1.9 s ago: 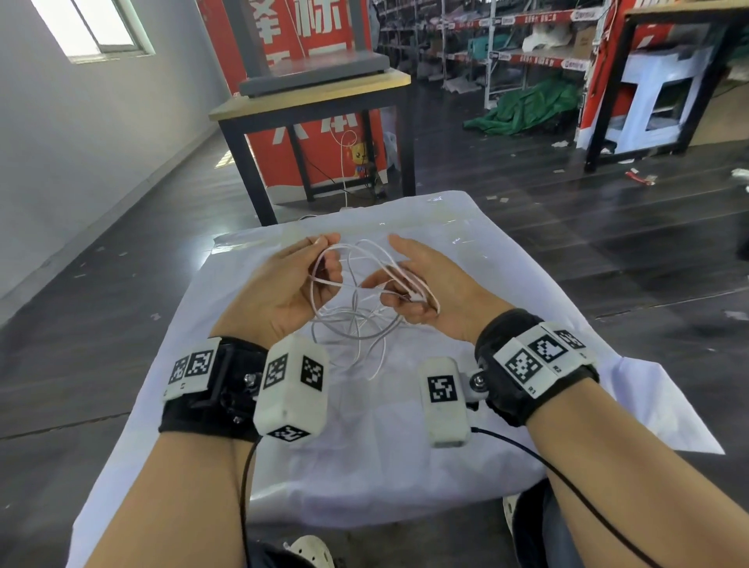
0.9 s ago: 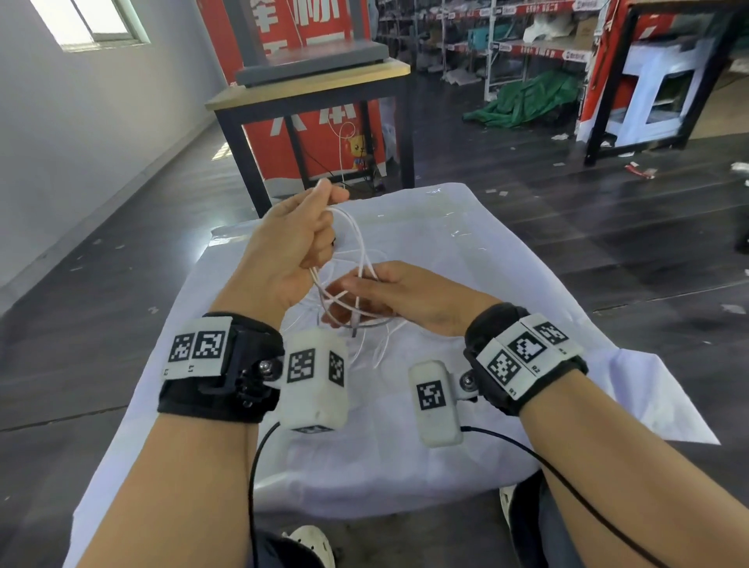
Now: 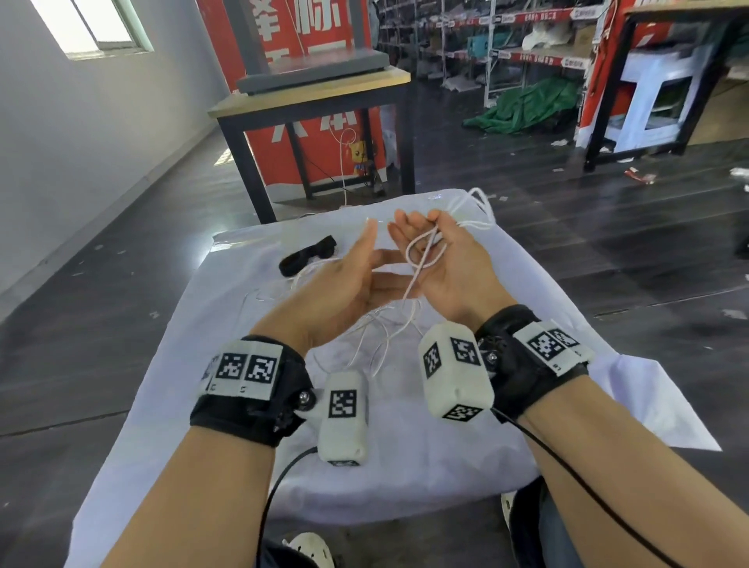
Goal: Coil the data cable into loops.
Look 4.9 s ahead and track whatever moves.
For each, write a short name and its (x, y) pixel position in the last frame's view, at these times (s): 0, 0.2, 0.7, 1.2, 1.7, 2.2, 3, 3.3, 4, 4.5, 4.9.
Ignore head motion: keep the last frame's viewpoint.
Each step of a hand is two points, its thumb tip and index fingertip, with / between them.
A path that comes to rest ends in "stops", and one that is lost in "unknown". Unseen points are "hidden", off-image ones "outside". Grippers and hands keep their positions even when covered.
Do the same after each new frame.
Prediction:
white data cable: (431, 248) (460, 238) (397, 269) (374, 286) (367, 289) (389, 268) (393, 262) (399, 259) (394, 242) (397, 271) (400, 269)
left hand: (383, 226)/(424, 260) (410, 279)/(423, 285) (337, 240)/(325, 258) (350, 260)/(357, 243) (342, 251)/(342, 254) (336, 267)/(339, 266) (307, 239)/(321, 238) (355, 250)/(363, 258) (308, 234)/(287, 213) (299, 277)/(293, 250) (318, 266)/(320, 251)
right hand: (429, 212)/(423, 212) (457, 212)/(462, 214) (421, 257)/(413, 262) (379, 282)/(374, 298) (377, 282)/(373, 300) (410, 223)/(413, 248) (460, 217)/(451, 234) (464, 225)/(454, 240) (463, 234)/(455, 247) (480, 236)/(469, 246) (466, 231)/(453, 246)

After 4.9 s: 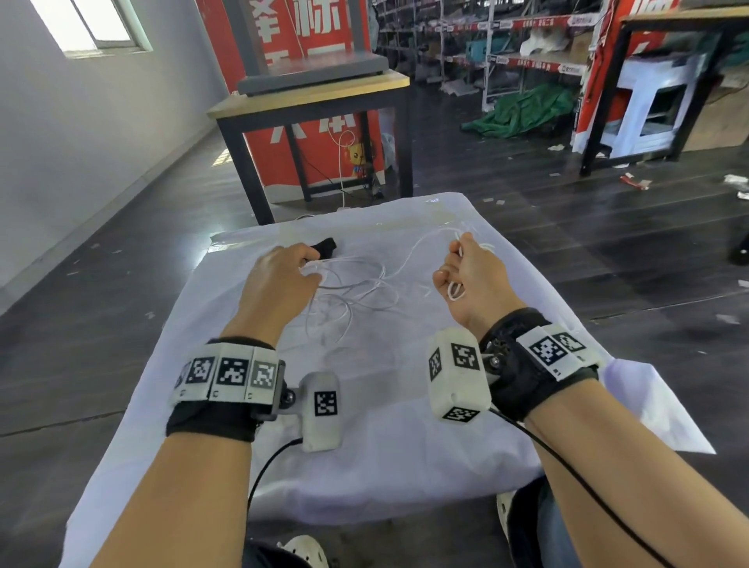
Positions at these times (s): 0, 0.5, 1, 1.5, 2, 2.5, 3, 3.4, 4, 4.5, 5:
white data cable: (398, 272) (409, 262) (432, 245) (393, 305) (389, 301) (396, 307) (373, 286) (365, 284) (383, 308) (359, 292) (357, 293)
left hand: (316, 269)/(318, 253) (370, 281)/(373, 276) (380, 284)/(393, 283) (384, 248)/(366, 244) (374, 288)/(407, 284) (397, 299)/(395, 312) (366, 263)/(358, 294) (361, 247)/(355, 281) (384, 299)/(371, 312) (343, 248)/(346, 243) (337, 245)/(336, 251)
right hand: (463, 235)/(451, 250) (441, 231)/(432, 248) (439, 222)/(430, 246) (373, 300)/(392, 322) (369, 301)/(376, 330) (372, 267)/(390, 310) (410, 280)/(396, 288) (431, 233)/(409, 238) (356, 267)/(358, 328) (376, 267)/(375, 300) (367, 268)/(358, 314)

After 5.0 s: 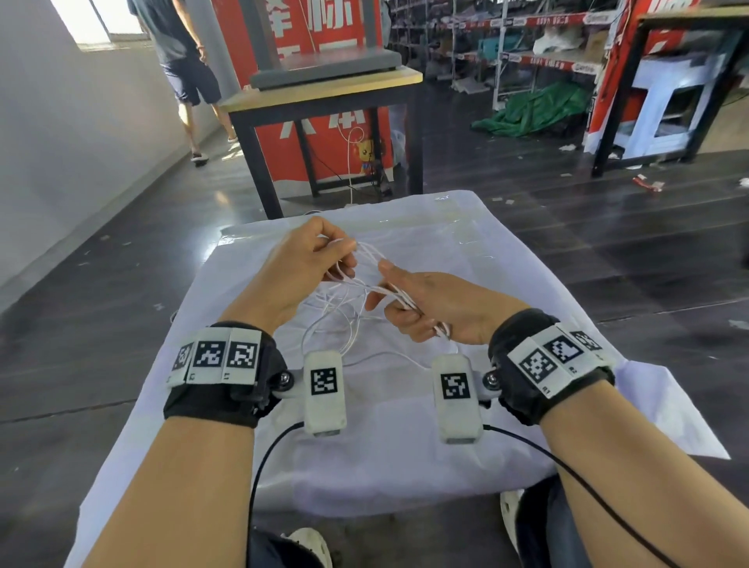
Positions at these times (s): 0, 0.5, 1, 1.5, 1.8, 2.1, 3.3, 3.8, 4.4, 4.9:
white data cable: (369, 288) (378, 287) (372, 281) (389, 242) (396, 243) (392, 252) (472, 234) (496, 251) (393, 288) (382, 287)
left hand: (349, 240)/(348, 246) (338, 225)/(358, 217) (332, 223)/(350, 219) (336, 209)/(350, 212) (348, 213)/(362, 218) (344, 215)/(356, 218) (415, 290)/(425, 295) (386, 255)/(395, 269) (379, 230)/(392, 256) (364, 237)/(361, 247)
right hand: (379, 263)/(369, 309) (379, 285)/(360, 311) (363, 283)/(382, 314) (405, 231)/(412, 260) (404, 233)/(405, 269) (391, 247)/(391, 271) (469, 220)/(466, 227) (496, 239)/(487, 229) (394, 276)/(400, 300) (383, 272)/(394, 304)

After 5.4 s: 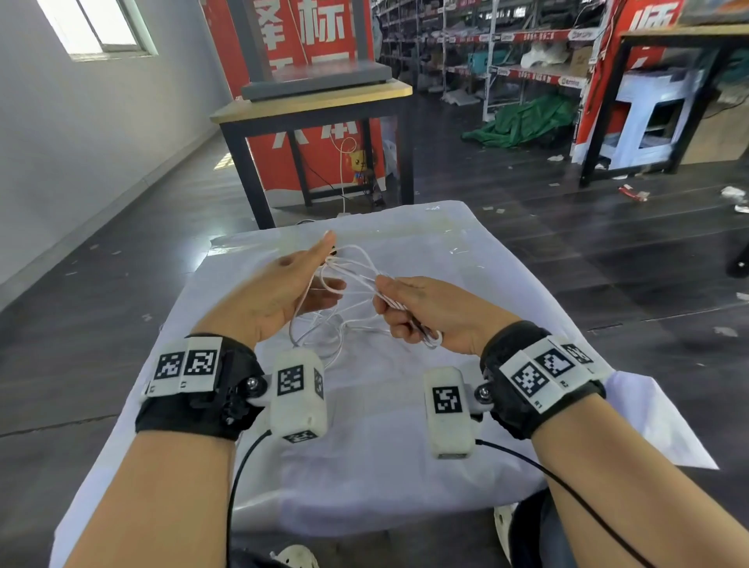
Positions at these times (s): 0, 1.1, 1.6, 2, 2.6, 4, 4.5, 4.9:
white data cable: (363, 290) (365, 301) (362, 302) (358, 306) (352, 305) (356, 294) (356, 297) (358, 308)
left hand: (339, 235)/(349, 260) (336, 261)/(357, 266) (320, 256)/(340, 247) (315, 256)/(336, 248) (323, 254)/(343, 250) (326, 251)/(339, 243) (344, 253)/(347, 273) (362, 270)/(362, 257)
right hand: (376, 276)/(379, 309) (383, 280)/(370, 298) (381, 270)/(366, 301) (372, 287)/(351, 305) (381, 277)/(373, 291) (399, 267)/(405, 266) (407, 255)/(402, 264) (402, 267)/(398, 278)

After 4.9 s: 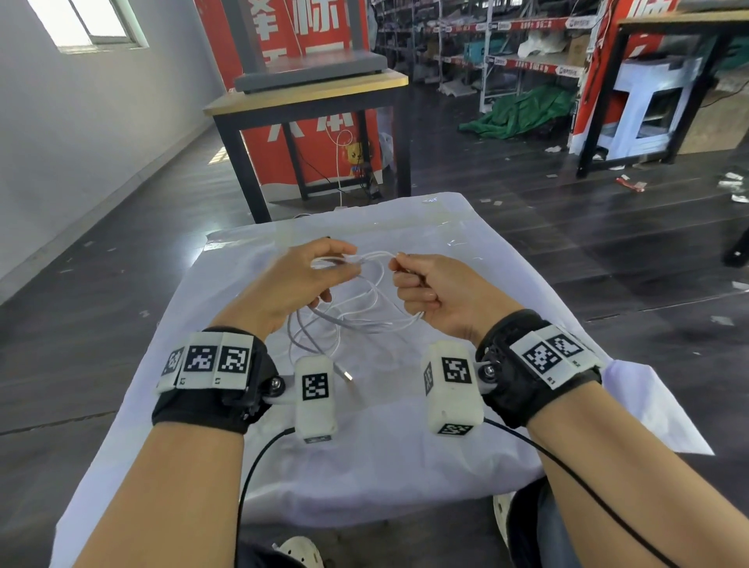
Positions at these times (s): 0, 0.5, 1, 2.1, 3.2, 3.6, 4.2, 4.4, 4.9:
white data cable: (355, 300) (353, 290) (346, 272) (364, 283) (359, 292) (370, 299) (368, 305) (368, 306) (362, 309)
left hand: (358, 262)/(359, 249) (325, 253)/(328, 255) (314, 228)/(322, 211) (316, 241)/(339, 246) (329, 240)/(352, 245) (352, 257)/(369, 253) (351, 251)/(356, 251) (355, 253)/(358, 252) (356, 263)/(358, 253)
right hand: (399, 258)/(395, 269) (406, 254)/(401, 265) (391, 265)/(383, 277) (402, 250)/(378, 278) (402, 294)/(390, 285) (380, 262)/(369, 282) (379, 299)/(362, 294) (377, 293)/(361, 294) (377, 311)/(362, 303)

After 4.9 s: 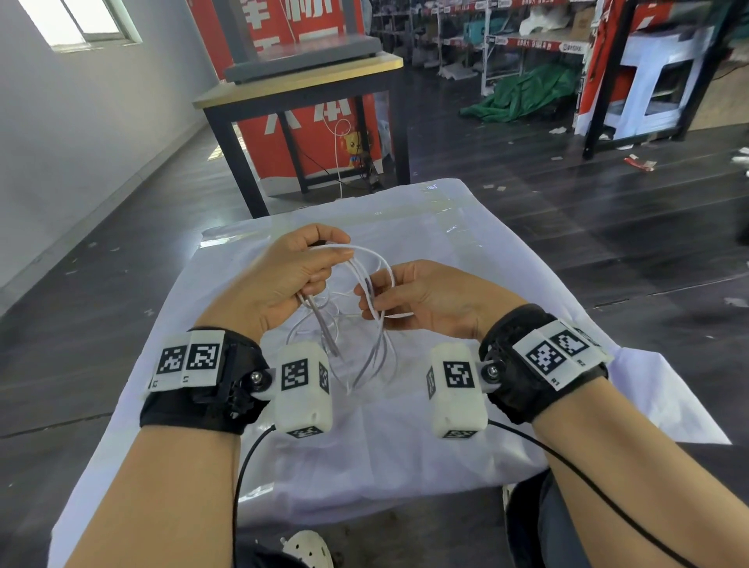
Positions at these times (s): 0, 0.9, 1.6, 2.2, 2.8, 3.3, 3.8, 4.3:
white data cable: (356, 305) (368, 299) (367, 287) (366, 280) (373, 269) (370, 259) (368, 250) (368, 239)
left hand: (349, 256)/(350, 246) (344, 275)/(359, 276) (343, 257)/(351, 266) (318, 235)/(324, 240) (342, 248)/(352, 261) (325, 232)/(333, 238) (316, 224)/(332, 224) (324, 209)/(340, 208)
right hand: (371, 306)/(355, 298) (388, 257)/(379, 262) (419, 252)/(400, 247) (397, 254)/(384, 265) (417, 233)/(404, 237) (417, 237)/(419, 227) (415, 237)/(411, 230) (384, 257)/(385, 254)

